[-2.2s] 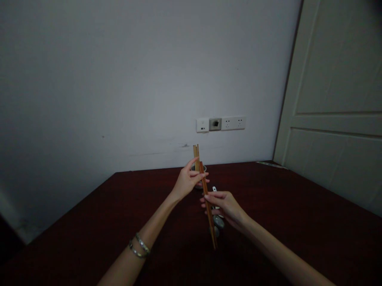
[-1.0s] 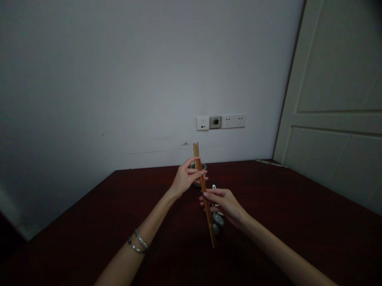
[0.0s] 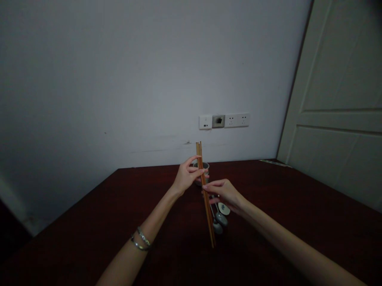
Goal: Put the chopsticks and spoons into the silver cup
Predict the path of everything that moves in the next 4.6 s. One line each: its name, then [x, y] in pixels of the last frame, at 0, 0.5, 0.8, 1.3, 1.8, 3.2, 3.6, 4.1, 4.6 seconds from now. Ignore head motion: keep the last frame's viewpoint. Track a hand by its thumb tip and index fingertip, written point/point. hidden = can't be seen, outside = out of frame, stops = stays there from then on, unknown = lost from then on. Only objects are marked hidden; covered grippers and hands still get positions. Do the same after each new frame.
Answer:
reddish-brown wooden chopsticks: [207, 202] [202, 198] [202, 178] [206, 141] [204, 155] [203, 158] stops
left hand: [206, 170]/[201, 157] [203, 168]/[199, 155] [184, 154]/[177, 144] [171, 166]/[169, 164] [168, 173]/[167, 170] [168, 179]/[168, 176] [168, 179]/[168, 175] [169, 179]/[169, 176] [169, 180]/[170, 179]
right hand: [204, 187]/[203, 189] [201, 184]/[199, 186] [201, 166]/[200, 168] [206, 136]/[206, 137] [204, 153]/[204, 154] [202, 158]/[203, 159] [202, 159]/[202, 159] [206, 159]/[206, 160] [233, 180]/[232, 181]

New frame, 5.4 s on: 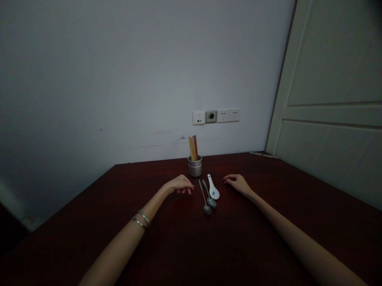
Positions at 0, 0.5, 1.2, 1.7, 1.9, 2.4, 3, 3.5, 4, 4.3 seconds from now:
slim metal spoon: [204, 198] [204, 199] [203, 197] [199, 192] [200, 193] [200, 180] [196, 159] [193, 158] [190, 150] [188, 140]
left hand: [193, 187]/[192, 191] [205, 196]/[202, 200] [204, 196]/[203, 195] [199, 189]/[198, 194] [201, 191]/[199, 196] [191, 166]/[194, 172] [195, 158]/[198, 161] [194, 152]/[195, 154] [190, 143]/[190, 145] [188, 135]/[188, 137]
right hand: [227, 180]/[223, 179] [227, 180]/[223, 179] [227, 180]/[223, 180] [213, 167]/[212, 166] [204, 167]/[203, 168] [214, 164]/[212, 163] [215, 163]/[216, 162] [198, 177]/[198, 176] [216, 173]/[215, 174] [226, 177]/[225, 177]

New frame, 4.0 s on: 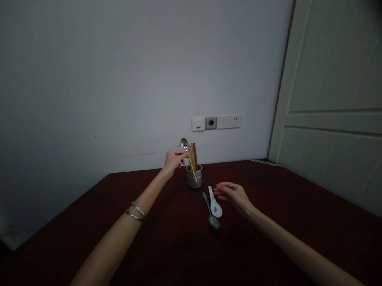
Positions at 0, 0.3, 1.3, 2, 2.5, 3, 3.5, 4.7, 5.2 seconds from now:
slim metal spoon: [190, 161] [187, 148] [190, 160] [190, 162] [190, 162] [187, 166] stops
left hand: [190, 153]/[189, 155] [187, 144]/[188, 145] [189, 159]/[189, 161] [190, 163]/[189, 165] [190, 164]/[189, 166] [172, 174]/[172, 175] [169, 183]/[169, 185] stops
right hand: [218, 187]/[218, 187] [230, 190]/[228, 190] [230, 194]/[225, 193] [230, 194]/[225, 194] [229, 194]/[224, 194] [228, 195]/[224, 195] [211, 196]/[213, 199] [207, 207]/[207, 203] [204, 204]/[205, 203]

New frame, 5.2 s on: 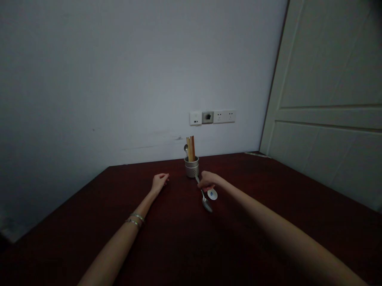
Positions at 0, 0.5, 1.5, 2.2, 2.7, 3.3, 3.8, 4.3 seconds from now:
large metal spoon: [202, 195] [199, 183] [201, 167] [190, 175] [195, 178] [198, 172] stops
left hand: [169, 174]/[169, 177] [170, 170]/[171, 175] [187, 179]/[189, 181] [187, 155]/[188, 159] [196, 158]/[196, 161] [195, 174]/[195, 176] [198, 177]/[199, 179] [196, 180]/[197, 181]
right hand: [201, 189]/[202, 188] [197, 174]/[202, 177] [203, 164]/[203, 168] [197, 174]/[196, 175] [194, 175]/[194, 178] [198, 169]/[197, 171] [197, 169]/[197, 172] [202, 154]/[201, 155]

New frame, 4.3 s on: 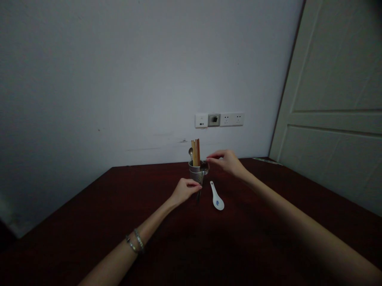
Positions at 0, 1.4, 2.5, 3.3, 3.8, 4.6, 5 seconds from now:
large metal spoon: [202, 180] [196, 157] [195, 163] stops
white ceramic spoon with blue pattern: [217, 198] [217, 198] [217, 198] [217, 198] [217, 198] [217, 197] [207, 186]
left hand: [201, 187]/[202, 188] [187, 182]/[186, 192] [188, 185]/[187, 194] [188, 187]/[188, 192] [209, 185]/[209, 190] [214, 180]/[214, 185] [205, 167]/[204, 174]
right hand: [209, 159]/[207, 160] [196, 142]/[196, 145] [197, 152]/[195, 152] [229, 185]/[227, 184] [230, 186]/[227, 186] [230, 187]/[226, 187] [225, 189]/[223, 191]

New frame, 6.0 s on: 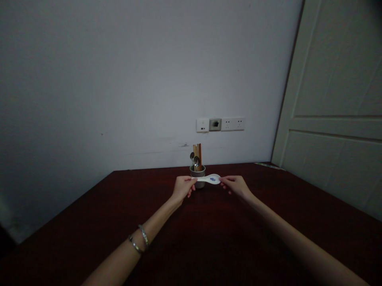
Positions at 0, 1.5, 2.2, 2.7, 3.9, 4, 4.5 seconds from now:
white ceramic spoon with blue pattern: [208, 180] [201, 159] [201, 169] stops
left hand: [198, 178]/[196, 185] [210, 194]/[211, 203] [210, 194]/[211, 203] [210, 194]/[211, 203] [209, 193]/[210, 201] [209, 194]/[210, 202] [196, 188]/[198, 190]
right hand: [220, 179]/[219, 182] [203, 149]/[204, 151] [201, 163]/[203, 164] [203, 164]/[202, 165] [211, 172]/[210, 171] [212, 174]/[212, 172] [213, 190]/[211, 184]

